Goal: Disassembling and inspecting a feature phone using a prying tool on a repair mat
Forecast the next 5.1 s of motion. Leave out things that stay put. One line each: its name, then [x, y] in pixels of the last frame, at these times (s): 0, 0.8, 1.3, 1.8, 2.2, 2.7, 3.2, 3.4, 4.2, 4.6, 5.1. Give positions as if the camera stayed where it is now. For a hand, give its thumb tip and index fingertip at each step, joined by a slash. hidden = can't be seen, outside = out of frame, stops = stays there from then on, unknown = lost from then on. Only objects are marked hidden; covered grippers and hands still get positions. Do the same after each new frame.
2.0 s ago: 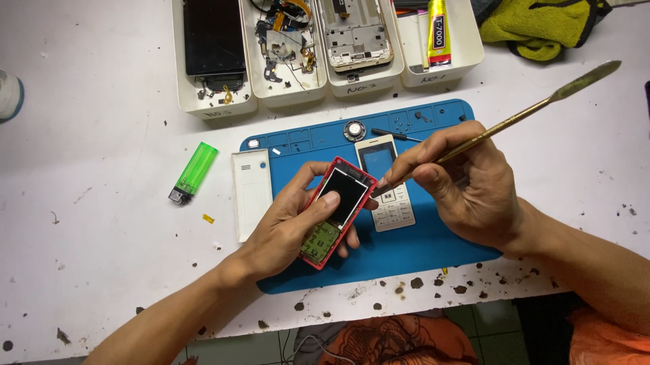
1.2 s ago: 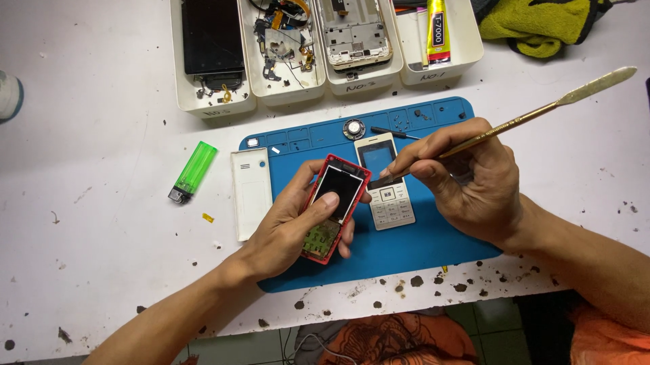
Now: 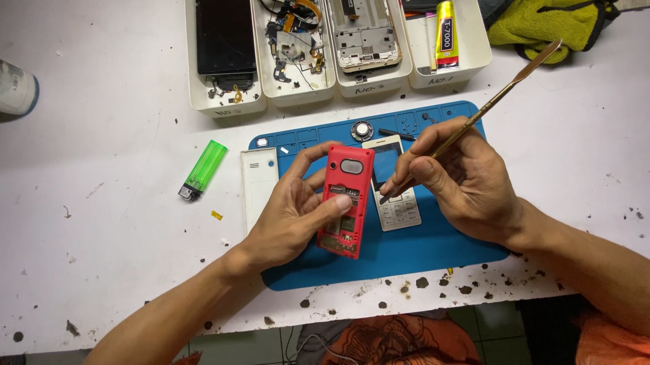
red feature phone body: [345, 201] [353, 206] [346, 199] [346, 196] [343, 191] [335, 181] [339, 182] [350, 196] [349, 202] [347, 204] [344, 200]
brass prying spatula: [471, 122] [457, 120] [456, 122] [453, 122] [453, 123] [409, 165] [409, 168] [410, 173] [399, 188] [404, 197] [413, 190]
left hand: [346, 200]/[341, 147] [348, 198]/[347, 171] [340, 193]/[335, 166] [350, 207]/[339, 165] [346, 204]/[332, 160] [346, 200]/[336, 149] [342, 192]/[317, 156] [351, 201]/[321, 180] [361, 212]/[335, 187] [357, 211]/[335, 189] [355, 212]/[328, 189]
right hand: [416, 166]/[414, 152] [415, 168]/[411, 155] [416, 164]/[413, 152] [416, 164]/[411, 151] [413, 166]/[407, 157] [376, 211]/[379, 191] [381, 209]/[370, 191] [382, 207]/[373, 192] [371, 216]/[382, 208] [373, 216]/[380, 199] [376, 212]/[382, 185]

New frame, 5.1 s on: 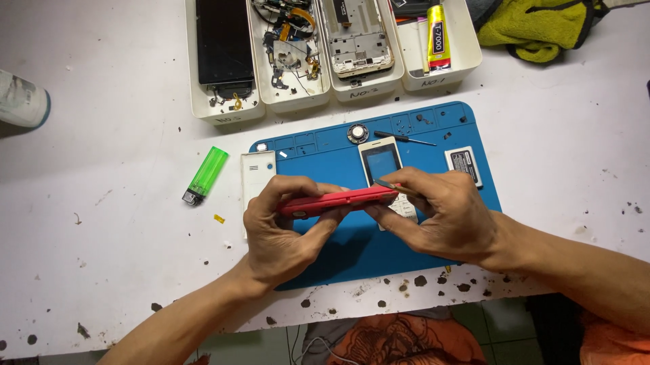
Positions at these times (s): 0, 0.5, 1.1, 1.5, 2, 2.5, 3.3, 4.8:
red feature phone body: [337, 201] [347, 204] [346, 205] [344, 207] [345, 209] [351, 220] [354, 235] [351, 256]
brass prying spatula: [404, 190] [402, 200] [399, 200] [402, 210] [403, 224] [408, 263] [426, 294] [536, 206]
left hand: [348, 211]/[321, 190] [353, 210]/[351, 192] [364, 214]/[358, 188] [360, 213]/[356, 191] [354, 215]/[349, 197] [363, 217]/[366, 214] [358, 237]/[355, 231] [375, 250]/[371, 240]
right hand: [369, 211]/[374, 185] [368, 207]/[369, 178] [367, 207]/[366, 188] [372, 211]/[369, 187] [362, 212]/[367, 183] [374, 212]/[377, 196] [378, 238]/[398, 221] [542, 202]/[410, 201]

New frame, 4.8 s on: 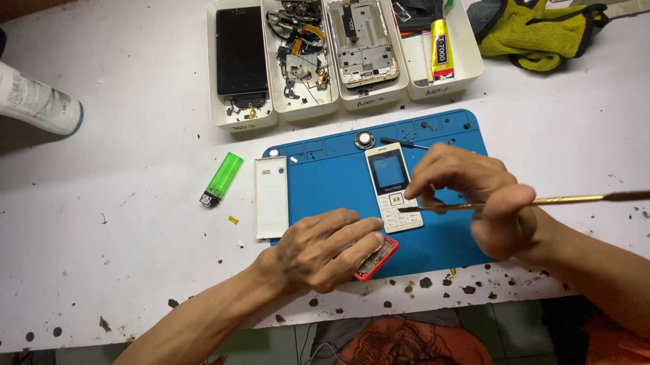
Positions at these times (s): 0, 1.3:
brass prying spatula: [528, 202] [505, 175]
right hand: [529, 196]/[413, 201] [457, 180]/[417, 201]

